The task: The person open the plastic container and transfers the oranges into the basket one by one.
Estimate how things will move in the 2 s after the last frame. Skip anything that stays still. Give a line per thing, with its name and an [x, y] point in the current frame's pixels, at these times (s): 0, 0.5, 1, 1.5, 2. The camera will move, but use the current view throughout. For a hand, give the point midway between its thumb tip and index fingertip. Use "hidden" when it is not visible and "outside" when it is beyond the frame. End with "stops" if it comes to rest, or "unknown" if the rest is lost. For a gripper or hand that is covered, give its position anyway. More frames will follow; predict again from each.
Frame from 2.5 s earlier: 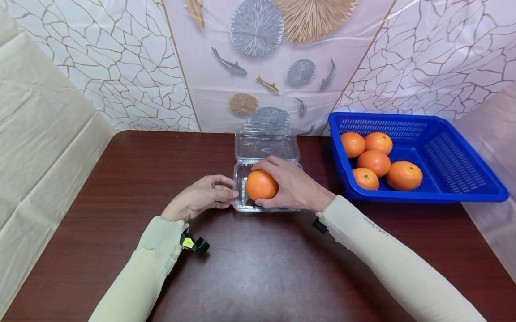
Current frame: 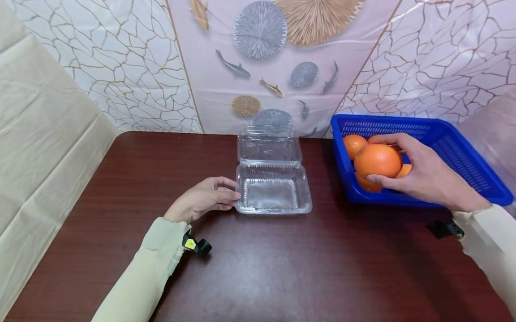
orange: [377, 163] [396, 165] [399, 173] [400, 179] [398, 180]
right hand: [374, 160] [394, 162] [397, 170] [397, 176] [394, 177]

